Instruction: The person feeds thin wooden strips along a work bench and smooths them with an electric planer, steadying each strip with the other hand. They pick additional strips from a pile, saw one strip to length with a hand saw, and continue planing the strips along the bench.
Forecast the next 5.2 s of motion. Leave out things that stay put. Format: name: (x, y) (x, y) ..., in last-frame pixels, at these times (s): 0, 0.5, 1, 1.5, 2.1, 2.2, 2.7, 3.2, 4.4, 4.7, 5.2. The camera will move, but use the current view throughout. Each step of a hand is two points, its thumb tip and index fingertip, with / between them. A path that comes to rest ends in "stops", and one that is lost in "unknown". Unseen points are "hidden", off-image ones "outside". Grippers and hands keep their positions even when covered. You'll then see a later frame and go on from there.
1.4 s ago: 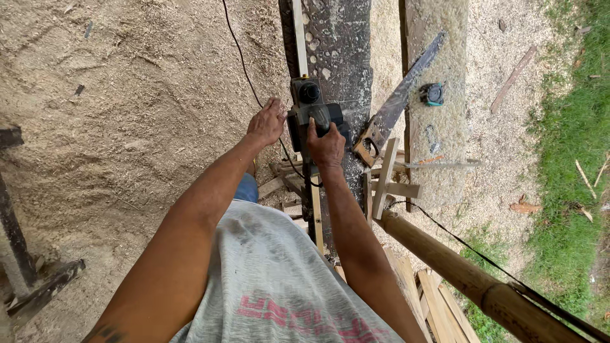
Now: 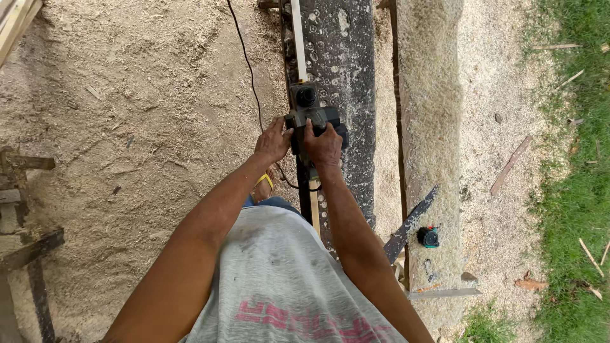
black electric planer: (312, 118) (306, 59) outside outside outside outside outside outside (386, 5) stops
long thin wooden strip: (301, 63) (301, 63) (301, 63) (301, 63) (301, 63) (301, 63) (301, 63) outside (325, 112) (290, 164) (237, 273)
left hand: (292, 128)/(279, 116) (288, 80)/(276, 69) (280, 21)/(267, 15) outside outside outside outside outside (296, 125)/(298, 112) (266, 161)/(267, 142) (231, 237)/(234, 224)
right hand: (308, 121)/(319, 130) (303, 65)/(315, 77) outside/(308, 7) outside outside outside outside outside (313, 152)/(315, 152) (287, 193)/(288, 191) (230, 278)/(232, 275)

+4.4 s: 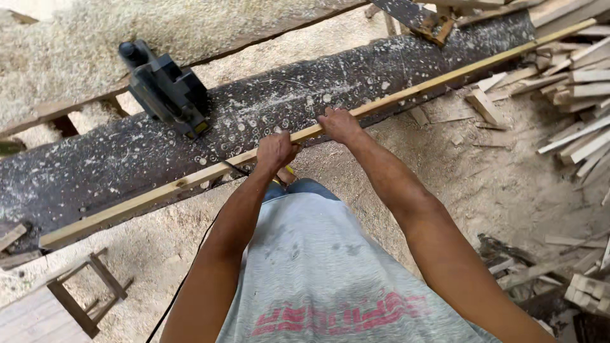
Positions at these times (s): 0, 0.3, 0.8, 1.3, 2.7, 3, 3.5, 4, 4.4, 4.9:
long thin wooden strip: (305, 133) (338, 149) (400, 160) (459, 160) (551, 72) (528, 85) (551, 123) (590, 136) (540, 109) (453, 106)
left hand: (300, 144)/(286, 144) (339, 163)/(320, 165) (409, 177)/(396, 175) (468, 172)/(462, 167) outside (570, 127)/(550, 107) (573, 153)/(554, 141) outside (580, 129)/(561, 121) (470, 105)/(463, 105)
right hand: (323, 123)/(321, 120) (367, 140)/(363, 138) (445, 171)/(441, 169) (506, 169)/(501, 169) outside outside outside unknown

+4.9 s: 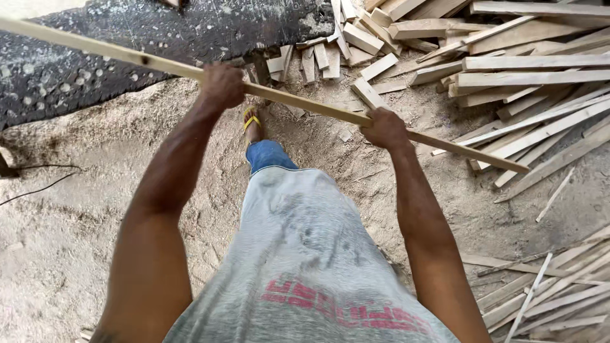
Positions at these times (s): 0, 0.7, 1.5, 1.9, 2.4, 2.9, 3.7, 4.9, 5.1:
long thin wooden strip: (267, 93) (175, 61) (195, 55) (195, 55) (231, 49) (166, 38) (207, 53) (203, 58) (203, 58)
hand saw with wooden handle: outside outside outside (327, 46) (407, 57) (369, 12) (354, 30) (355, 38) (352, 36)
left hand: (241, 89)/(238, 89) (144, 58)/(115, 27) (259, 97)/(259, 80) (319, 102)/(318, 93) (351, 74)/(362, 44) (328, 31)/(333, 20) (340, 23)/(328, 36) (340, 30)/(328, 42) (340, 31)/(328, 43)
right hand: (363, 130)/(368, 121) (214, 36)/(217, 24) (246, 25)/(248, 22) (366, 93)/(367, 91) (380, 97)/(388, 99) (363, 50)/(365, 61) (355, 65)/(360, 58) (355, 87)/(364, 73) (351, 81)/(361, 65)

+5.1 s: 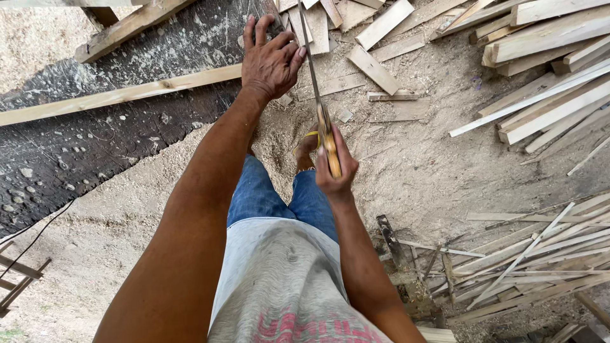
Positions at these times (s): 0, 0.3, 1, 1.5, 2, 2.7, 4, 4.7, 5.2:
long thin wooden strip: (138, 91) (137, 90) (136, 91) (127, 94) stops
hand saw with wooden handle: (316, 93) (318, 103) (321, 114) (322, 119) (325, 130) (310, 51) (318, 86) (325, 114) (326, 123)
left hand: (305, 48)/(294, 55) (304, 63)/(293, 45) (303, 56)/(298, 43) (305, 54)/(299, 46) stops
right hand: (324, 148)/(336, 124) (326, 160)/(338, 136) (330, 170)/(338, 147) (335, 187)/(345, 161) (338, 201)/(347, 175) (325, 128)/(332, 104) (329, 156)/(338, 130) (341, 185)/(351, 157) (343, 194)/(353, 165)

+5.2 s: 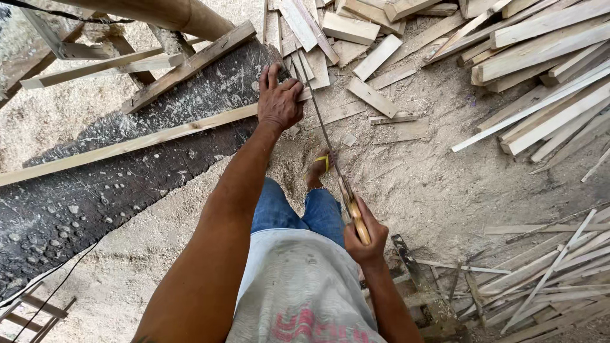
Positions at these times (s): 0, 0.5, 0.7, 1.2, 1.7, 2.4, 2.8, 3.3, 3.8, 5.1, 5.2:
long thin wooden strip: (154, 139) (159, 135) (159, 136) (156, 136) (165, 124) (56, 146) (56, 146) (56, 146) (56, 146) (83, 164) (100, 166)
hand saw with wooden handle: (330, 151) (329, 146) (312, 92) (316, 109) (331, 131) (261, 159) (148, 148) (18, 59) (21, 41) (41, 47) (41, 47)
left hand: (306, 96)/(302, 89) (302, 97)/(301, 92) (303, 94)/(299, 92) (305, 93)/(300, 91) (306, 97)/(299, 87) (282, 160)/(281, 156) (206, 170)/(182, 157) (80, 96)/(56, 79) (71, 68)/(47, 54) (150, 167)/(131, 162) (175, 171)/(156, 166)
right hand: (350, 211)/(356, 185) (347, 208)/(355, 179) (324, 150)/(331, 125) (330, 164)/(336, 139) (342, 185)/(351, 163) (332, 233)/(318, 207) (252, 212)/(218, 188) (120, 154)/(69, 108) (126, 145)/(113, 118) (203, 160)/(195, 147) (211, 169)/(200, 151)

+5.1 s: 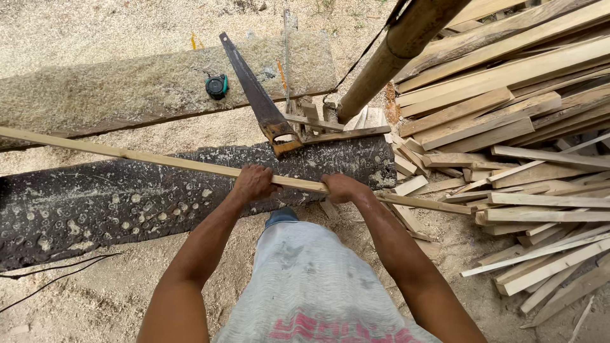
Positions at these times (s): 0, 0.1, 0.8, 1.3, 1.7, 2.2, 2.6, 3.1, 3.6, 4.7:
long thin wooden strip: (229, 171) (241, 177) (316, 225) (333, 308) outside outside outside outside outside outside
left hand: (284, 189)/(266, 182) (300, 198)/(283, 191) (270, 224)/(256, 213) (298, 300)/(289, 287) outside outside outside outside outside outside
right hand: (331, 195)/(324, 186) (332, 203)/(327, 190) (366, 254)/(372, 252) outside outside outside outside outside outside outside

